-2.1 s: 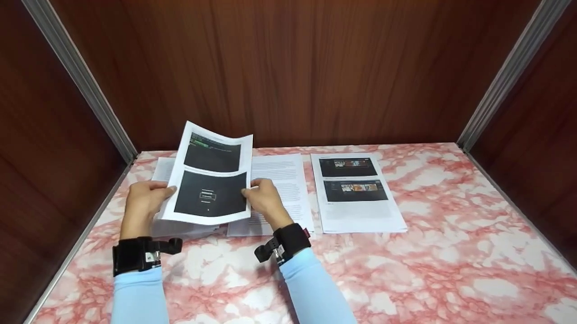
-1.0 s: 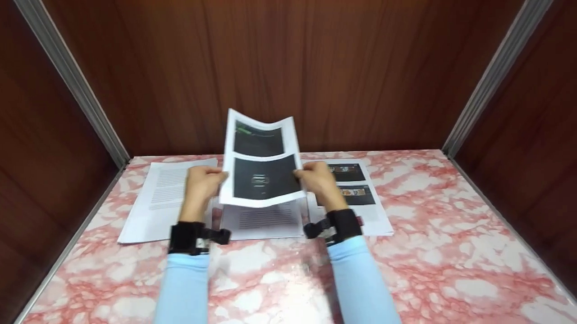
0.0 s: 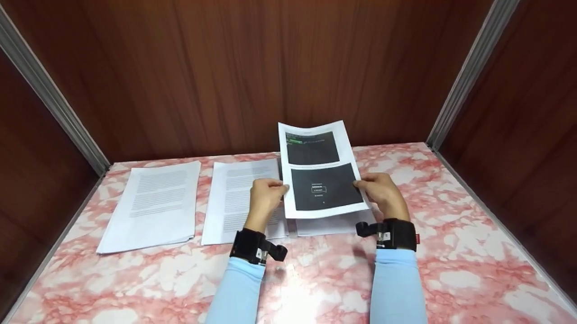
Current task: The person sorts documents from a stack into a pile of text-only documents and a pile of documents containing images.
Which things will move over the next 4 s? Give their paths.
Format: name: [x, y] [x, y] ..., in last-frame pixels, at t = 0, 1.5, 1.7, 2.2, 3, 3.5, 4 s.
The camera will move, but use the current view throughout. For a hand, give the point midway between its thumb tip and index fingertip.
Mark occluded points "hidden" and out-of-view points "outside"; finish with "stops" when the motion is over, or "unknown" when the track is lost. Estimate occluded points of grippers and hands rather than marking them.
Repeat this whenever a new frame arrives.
sheet with two dark screenshots: [318, 167] [328, 190] stops
left hand: [290, 183] [300, 204] [299, 204] [296, 203] [300, 207] stops
right hand: [359, 178] [369, 196] [370, 198] [374, 191] stops

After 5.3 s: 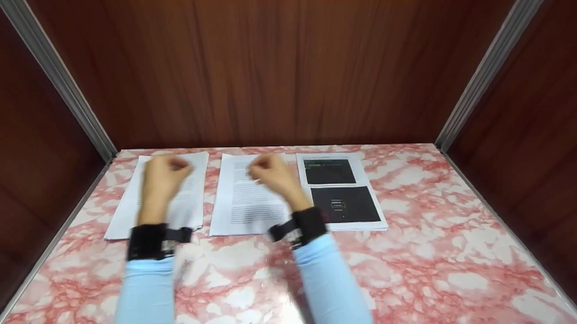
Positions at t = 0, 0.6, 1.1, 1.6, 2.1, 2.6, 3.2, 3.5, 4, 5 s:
text-only sheet: [180, 196] [180, 196] [180, 196] [165, 192] [166, 191] [164, 189] [165, 190] [165, 190] [166, 189] [171, 166]
left hand: [195, 163] [137, 197] [137, 203] [134, 200] [140, 201] [135, 191] [131, 194] [133, 195] [140, 196] [148, 178]
right hand: [254, 167] [204, 203] [200, 207] [200, 211] [201, 211] [202, 210] [202, 210] [202, 210] [202, 210] [220, 181]

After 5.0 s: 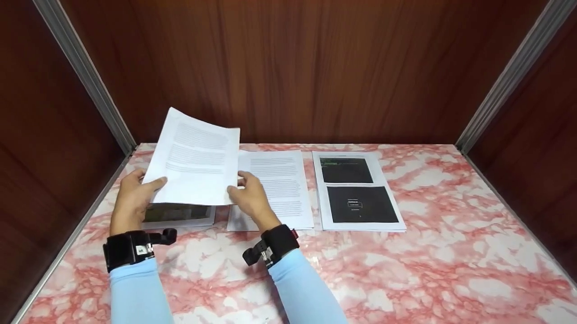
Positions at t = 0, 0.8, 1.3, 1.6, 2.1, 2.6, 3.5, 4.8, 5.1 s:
text-only sheet: [195, 160] [251, 147] [273, 172] [271, 182] [270, 189] [271, 188] [274, 189] [268, 189] [268, 189]
left hand: [168, 171] [217, 158] [241, 177] [241, 187] [241, 195] [239, 199] [238, 199] [236, 174] [189, 160]
right hand: [238, 177] [293, 164] [313, 182] [310, 190] [308, 197] [311, 198] [309, 194] [298, 179] [255, 169]

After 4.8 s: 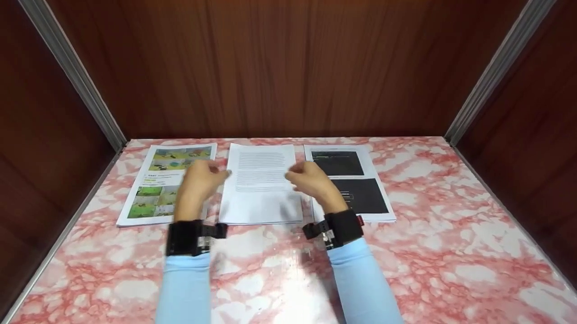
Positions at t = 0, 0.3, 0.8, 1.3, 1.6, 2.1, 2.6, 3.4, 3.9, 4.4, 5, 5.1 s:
sheet with colorful green pictures: [168, 180] [168, 180] [168, 180] [170, 177] [169, 177] [169, 180] [169, 180] [184, 151] [209, 153] [252, 144] [329, 149] [337, 151]
left hand: [228, 168] [180, 154] [146, 178] [148, 186] [145, 183] [140, 182] [145, 186] [156, 165] [180, 163] [222, 152] [297, 158] [304, 161]
right hand: [290, 172] [246, 163] [208, 189] [206, 194] [205, 193] [207, 190] [214, 191] [236, 171] [254, 164] [293, 154] [366, 161] [373, 163]

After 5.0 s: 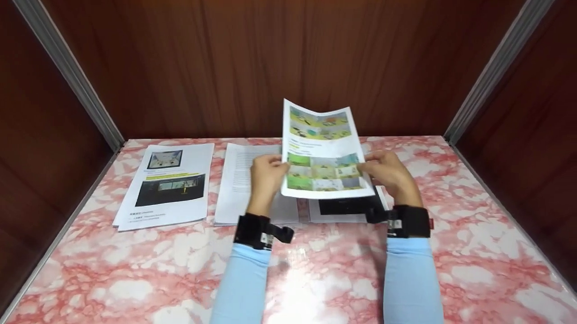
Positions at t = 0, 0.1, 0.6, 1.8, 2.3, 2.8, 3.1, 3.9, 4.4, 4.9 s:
sheet with colorful green pictures: [323, 149] [330, 151] [341, 164] [344, 176] stops
left hand: [292, 158] [299, 161] [314, 176] [315, 187] [314, 188] [315, 189] [318, 194] [318, 195] [318, 192] [318, 185]
right hand: [362, 161] [369, 163] [383, 173] [380, 184] [382, 185] [390, 184] [389, 184] [388, 186] [386, 186] [391, 181]

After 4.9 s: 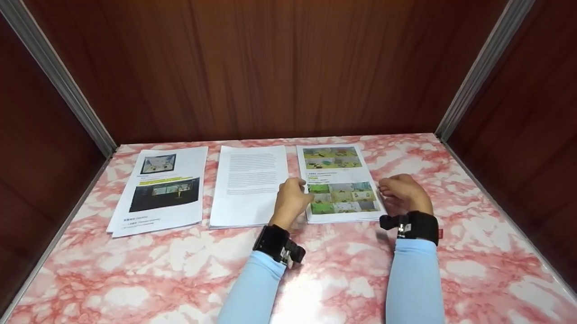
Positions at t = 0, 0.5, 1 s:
left hand: [313, 185] [317, 167] unknown
right hand: [385, 180] [386, 160] unknown

